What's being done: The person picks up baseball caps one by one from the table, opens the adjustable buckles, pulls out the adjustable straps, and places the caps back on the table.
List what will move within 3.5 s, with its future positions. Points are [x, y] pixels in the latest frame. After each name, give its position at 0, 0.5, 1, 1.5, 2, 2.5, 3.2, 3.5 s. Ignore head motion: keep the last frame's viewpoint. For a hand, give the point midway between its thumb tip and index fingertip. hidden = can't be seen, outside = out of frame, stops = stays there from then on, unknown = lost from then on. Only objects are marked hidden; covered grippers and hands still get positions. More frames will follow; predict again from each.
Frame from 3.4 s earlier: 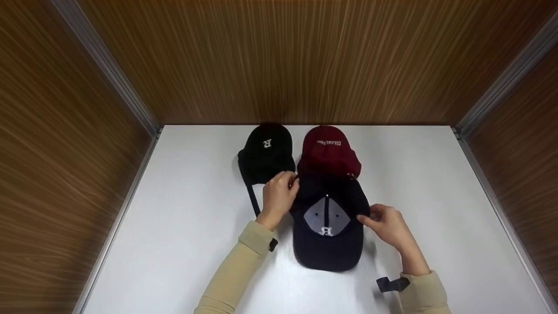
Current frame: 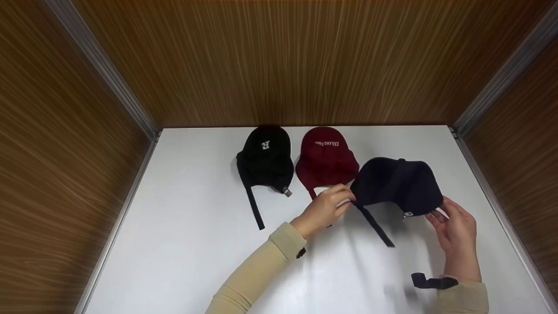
navy baseball cap: [397, 185] [398, 190] [391, 191] [389, 190] [389, 186] [388, 176] [388, 165] [389, 162]
left hand: [358, 199] [360, 205] [362, 216] [370, 235] [374, 240] [364, 219] [355, 204] [353, 201]
right hand: [442, 196] [445, 197] [439, 196] [413, 191] [410, 187] [410, 175] [409, 161] [408, 158]

